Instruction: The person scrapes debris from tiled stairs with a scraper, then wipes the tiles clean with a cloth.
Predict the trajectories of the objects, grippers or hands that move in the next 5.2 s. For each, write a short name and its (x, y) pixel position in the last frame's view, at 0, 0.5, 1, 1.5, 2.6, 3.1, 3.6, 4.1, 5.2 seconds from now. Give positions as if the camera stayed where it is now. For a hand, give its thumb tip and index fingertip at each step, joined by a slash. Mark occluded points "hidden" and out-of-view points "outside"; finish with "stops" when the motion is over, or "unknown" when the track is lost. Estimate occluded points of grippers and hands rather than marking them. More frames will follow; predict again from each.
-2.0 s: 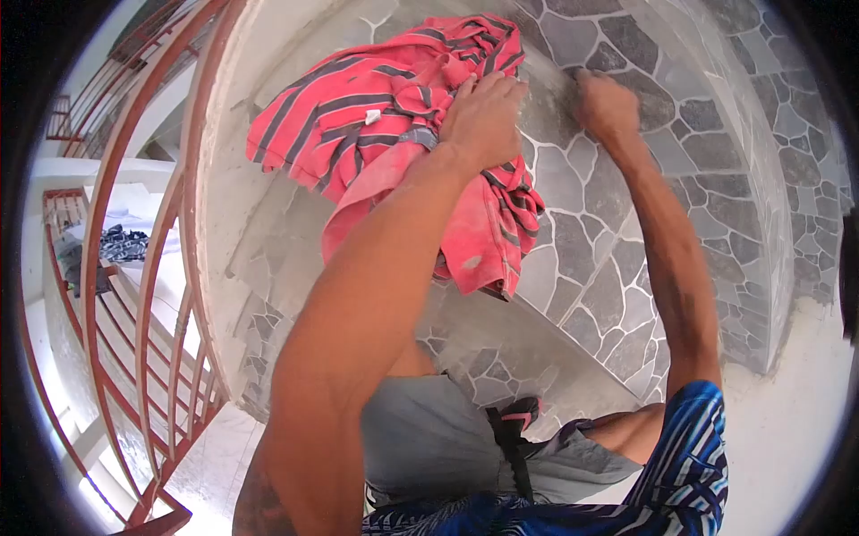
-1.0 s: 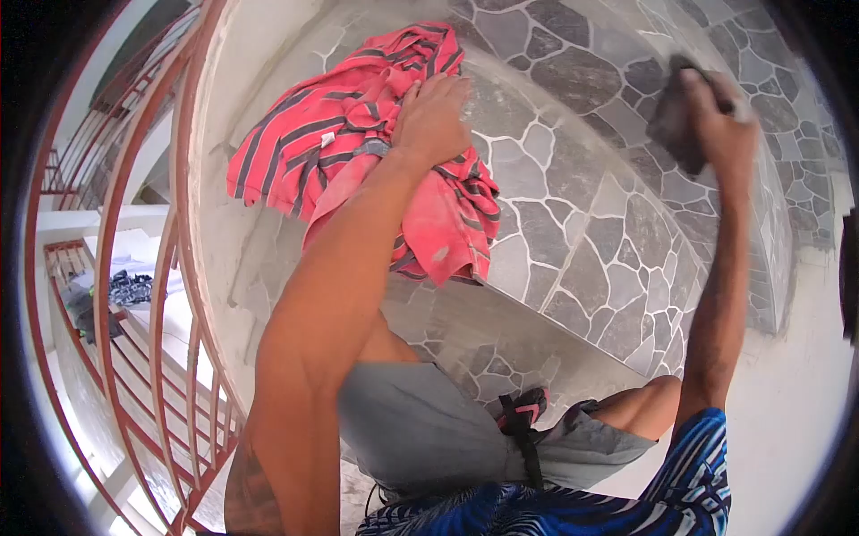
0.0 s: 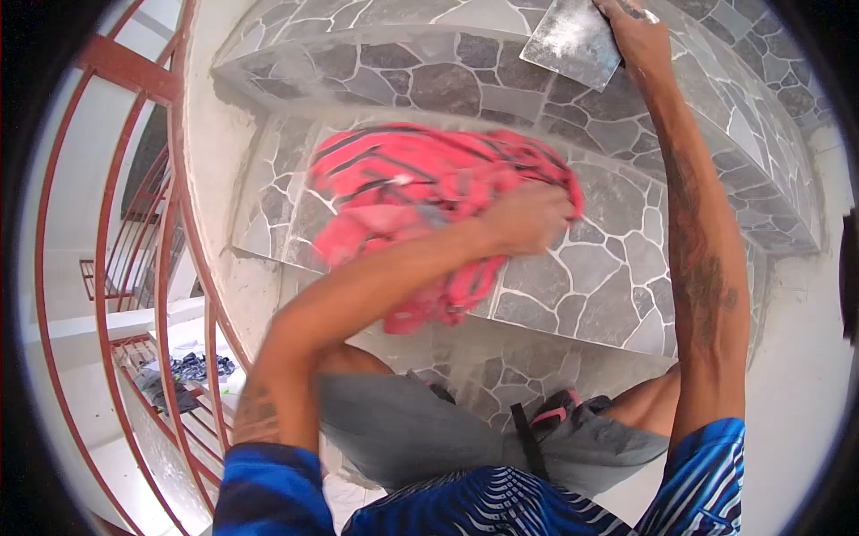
red striped cloth: (429, 201) (340, 192) (440, 171) (364, 168) (338, 185) (264, 200) stops
flat metal scraper: (573, 43) (581, 47) (573, 47) (576, 47) (586, 50) (590, 99) (507, 166) (499, 150) (500, 143)
left hand: (561, 230)/(564, 213) (395, 134)/(403, 123) (549, 193)/(564, 177) (485, 163)/(486, 137) (409, 144)/(411, 131) (340, 155)/(333, 140) stops
right hand: outside/(605, 12) outside/(607, 10) outside/(595, 7) outside/(596, 4) (610, 24)/(610, 22) (587, 74)/(593, 51) (522, 180)/(500, 154) (517, 153)/(494, 134) (510, 153)/(498, 134)

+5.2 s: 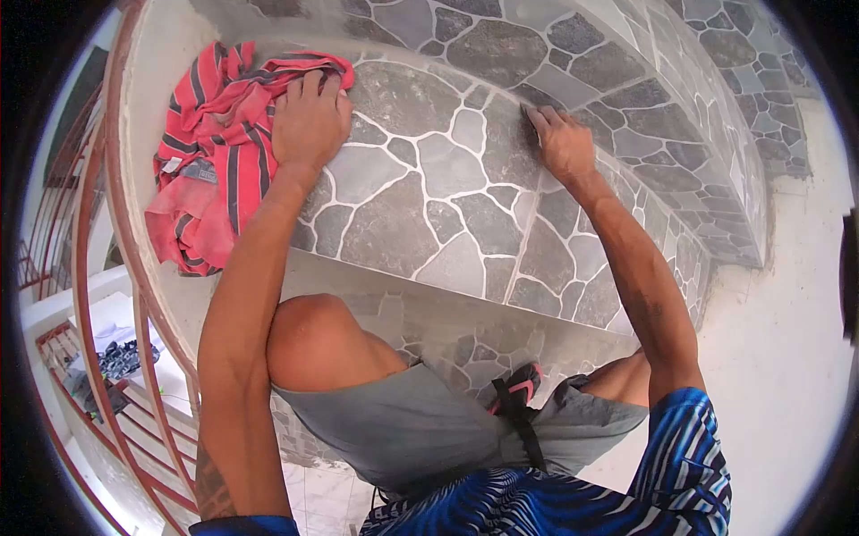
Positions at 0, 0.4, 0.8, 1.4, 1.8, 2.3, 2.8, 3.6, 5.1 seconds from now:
red striped cloth: (225, 147) (227, 145) (230, 145) (227, 149) (224, 152) (222, 151) (222, 152) (222, 159) (226, 172)
flat metal scraper: (532, 123) (535, 128) (539, 136) (519, 126) (513, 108) (503, 119) (500, 111) (489, 113) (496, 113)
right hand: (540, 136)/(531, 113) (545, 136)/(537, 116) (547, 145)/(540, 130) (534, 124)/(525, 111) (528, 119)/(515, 102) (515, 124)/(505, 106) (514, 118)/(509, 107) (501, 112)/(498, 108) (514, 118)/(502, 108)

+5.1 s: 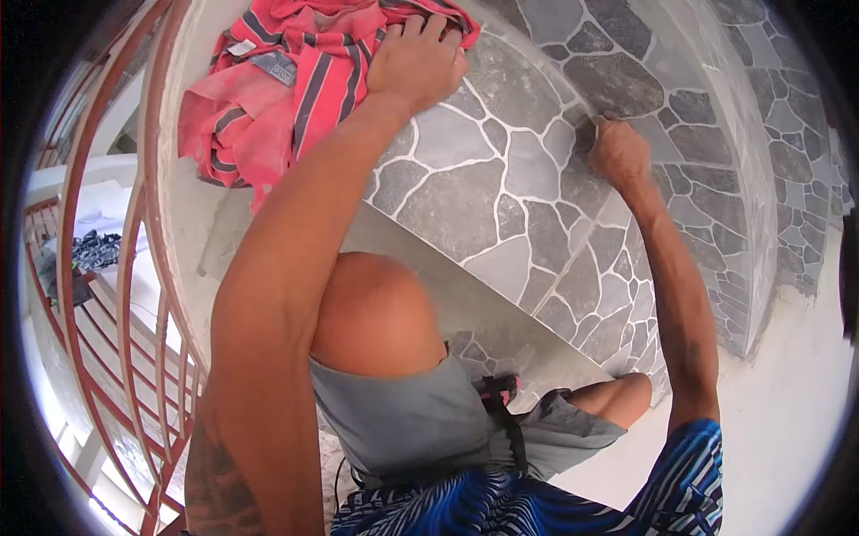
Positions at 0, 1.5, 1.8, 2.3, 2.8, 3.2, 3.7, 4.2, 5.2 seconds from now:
flat metal scraper: (588, 137) (583, 130) (572, 127) (569, 124) (582, 121) (560, 125) (568, 130) (567, 126) (551, 109)
right hand: (603, 149)/(593, 134) (596, 139)/(590, 123) (583, 130)/(582, 120) (576, 127)/(578, 118) (583, 134)/(584, 128) (570, 137)/(565, 118) (582, 141)/(575, 117) (580, 134)/(578, 128) (568, 120)/(563, 106)

